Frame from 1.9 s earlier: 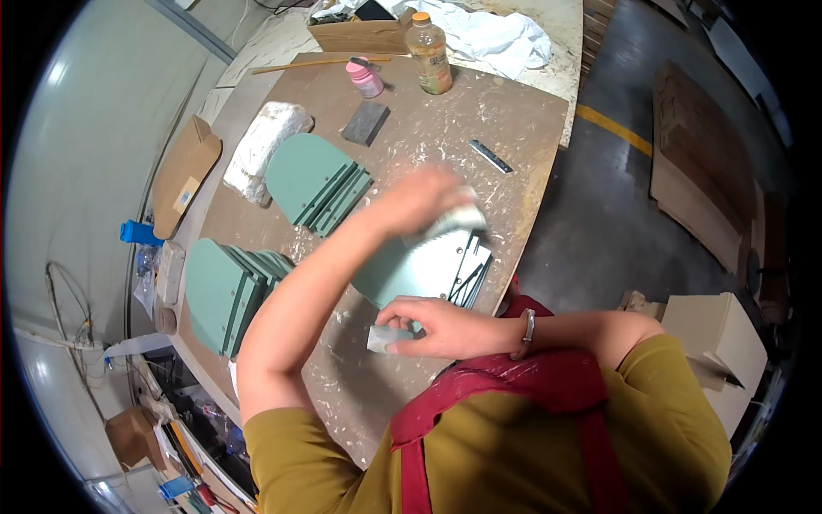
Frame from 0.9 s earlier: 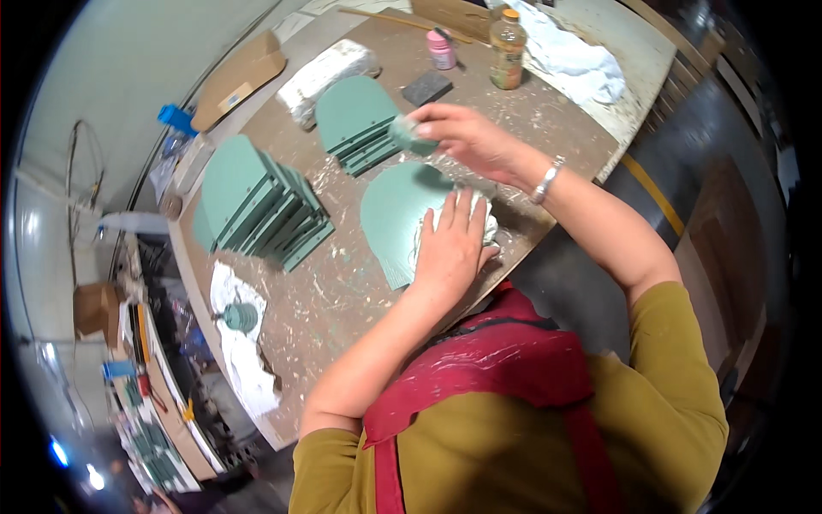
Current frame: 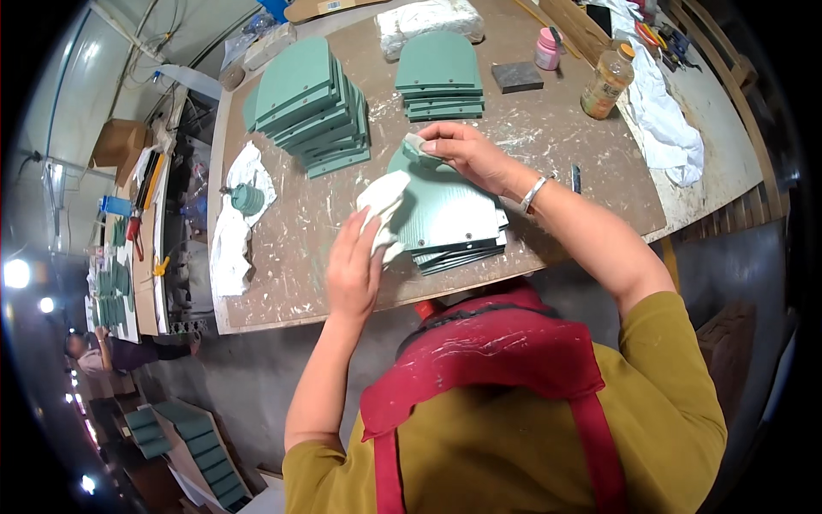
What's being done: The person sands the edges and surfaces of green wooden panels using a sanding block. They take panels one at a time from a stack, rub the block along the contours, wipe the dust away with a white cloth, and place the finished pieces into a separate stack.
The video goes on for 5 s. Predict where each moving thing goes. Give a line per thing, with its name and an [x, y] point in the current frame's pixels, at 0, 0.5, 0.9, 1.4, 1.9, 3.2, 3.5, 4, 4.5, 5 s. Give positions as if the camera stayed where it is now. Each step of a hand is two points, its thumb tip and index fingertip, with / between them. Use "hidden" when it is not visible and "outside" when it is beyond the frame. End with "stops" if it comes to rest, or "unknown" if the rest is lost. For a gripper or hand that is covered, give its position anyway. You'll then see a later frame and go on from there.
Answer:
crumpled white cloth: [383, 209] [346, 245] stops
green-gray sanding block: [420, 150] [471, 112] [527, 136] [527, 131] [531, 153] [540, 144] [432, 131] [371, 163] [394, 142] [390, 146]
green arched wooden panel: [443, 199] [443, 199] [426, 176] [421, 188] [422, 183] [427, 184] [433, 176] [441, 175] [439, 180] [434, 180]
left hand: [374, 254]/[374, 227] [438, 256]/[431, 208] [428, 230]/[425, 192] [362, 188]/[370, 193] [491, 252]/[492, 236] [444, 217]/[432, 179] [463, 204]/[450, 168] [462, 211]/[457, 175] [455, 211]/[444, 186] [452, 214]/[441, 189]
right hand: [425, 146]/[412, 146] [485, 106]/[468, 101] [545, 131]/[526, 123] [547, 127]/[528, 120] [544, 147]/[525, 143] [550, 143]/[536, 131] [438, 133]/[430, 123] [377, 168]/[375, 151] [392, 156]/[393, 139] [398, 153]/[403, 142]

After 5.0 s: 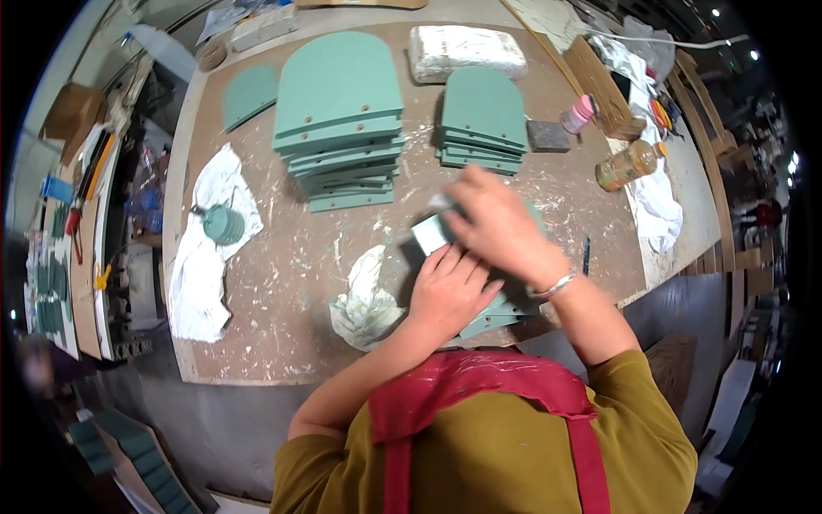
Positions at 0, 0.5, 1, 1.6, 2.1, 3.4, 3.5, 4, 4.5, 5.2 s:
green-gray sanding block: [444, 206] [480, 188] [447, 206] [471, 192] [458, 205] [512, 191] [524, 197] [547, 220] [544, 218] [550, 252]
left hand: [491, 284]/[485, 259] [486, 284]/[482, 259] [484, 284]/[482, 256] [487, 286]/[482, 260] [489, 286]/[481, 259] [468, 279]/[472, 250] [466, 280]/[472, 250] [461, 278]/[469, 248] [462, 277]/[470, 245] [471, 275]/[476, 243]
right hand: [454, 216]/[460, 204] [486, 196]/[494, 191] [459, 213]/[468, 205] [479, 199]/[488, 196] [466, 211]/[474, 204] [525, 199]/[505, 182] [534, 203]/[514, 186] [556, 223]/[537, 208] [558, 230]/[543, 206] [555, 263]/[550, 238]

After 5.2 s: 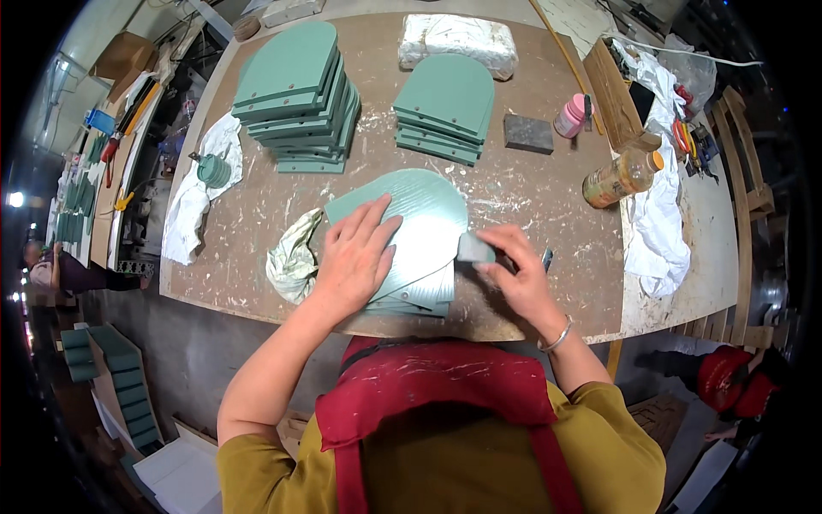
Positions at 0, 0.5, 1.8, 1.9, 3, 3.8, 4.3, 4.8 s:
green-gray sanding block: [475, 249] [479, 242] [447, 289] [446, 294] [429, 297] [402, 315] [331, 302] [339, 309]
green arched wooden panel: [401, 231] [400, 232] [412, 231] [412, 231] [418, 231] [413, 234] [414, 235] [413, 247]
left hand: [386, 253]/[394, 221] [391, 254]/[395, 220] [399, 263]/[419, 228] [399, 263]/[420, 228] [396, 254]/[428, 221] [421, 267]/[443, 211] [430, 270]/[439, 216] [390, 229]/[403, 189]
right hand: [481, 263]/[478, 233] [481, 265]/[483, 232] [450, 303]/[458, 275] [444, 311]/[452, 283] [426, 315]/[439, 290] [395, 323]/[417, 309] [325, 318]/[336, 297] [332, 321]/[348, 295]

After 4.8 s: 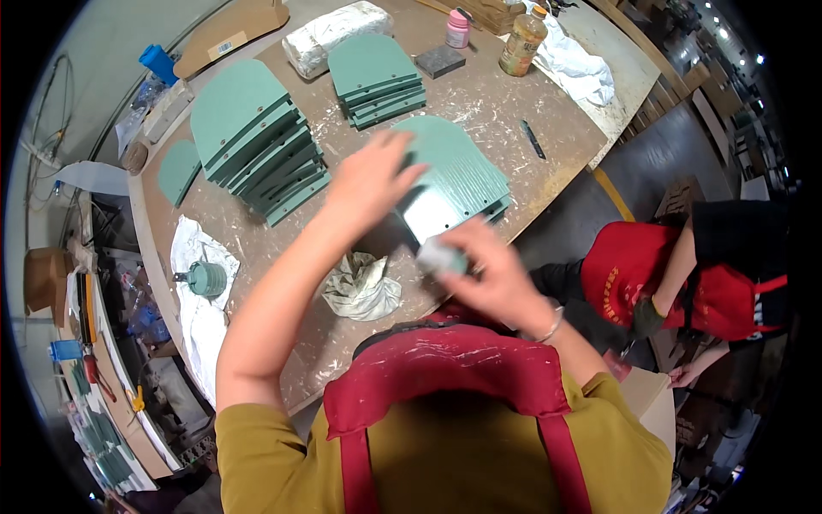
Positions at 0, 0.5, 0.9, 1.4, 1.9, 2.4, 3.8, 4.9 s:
crumpled white cloth: [361, 287] [336, 257] [377, 212] [403, 137] [386, 126] [441, 114] [382, 110] hidden
green-gray sanding block: [442, 257] [486, 101] [445, 171] [434, 200] [420, 208] [410, 214] [409, 210] [524, 122]
green arched wooden panel: [443, 177] [433, 175] [433, 175] [433, 175] [433, 175] [433, 175] [433, 175] [422, 160]
left hand: [421, 170]/[406, 137] [414, 285]/[407, 249] [390, 235]/[361, 200] [397, 140]/[380, 122] [394, 118]/[381, 123] [438, 114]/[428, 99] [384, 116]/[372, 112] [357, 195]/[364, 194]
right hand: [444, 275]/[441, 237] [491, 111]/[480, 92] [459, 171]/[438, 156] [442, 208]/[423, 192] [428, 220]/[411, 200] [418, 226]/[403, 207] [413, 224]/[399, 199] [540, 119]/[519, 112]

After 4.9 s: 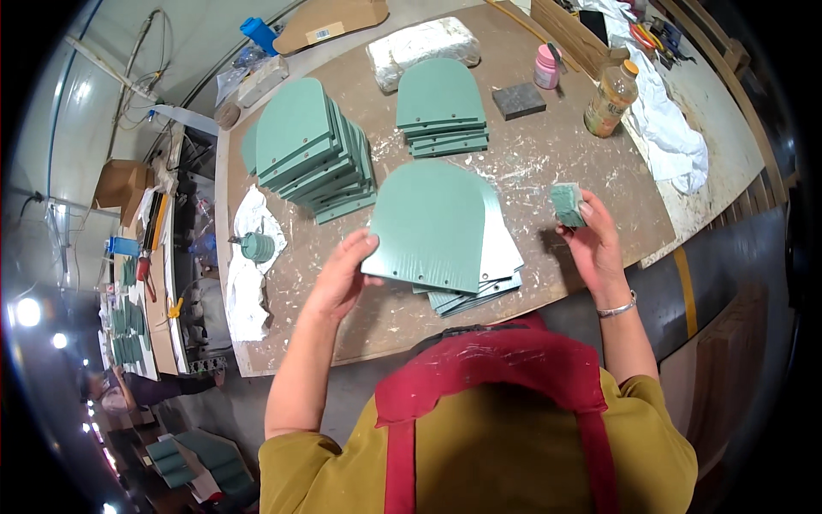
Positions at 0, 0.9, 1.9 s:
green-gray sanding block: [568, 204] [576, 184] [448, 163]
green arched wooden panel: [429, 227] [436, 88] [399, 115]
left hand: [373, 235]/[385, 233] [483, 116]/[466, 97] [535, 254]/[502, 205]
right hand: [584, 207]/[569, 190] [593, 180]/[577, 169] [465, 170]/[447, 153]

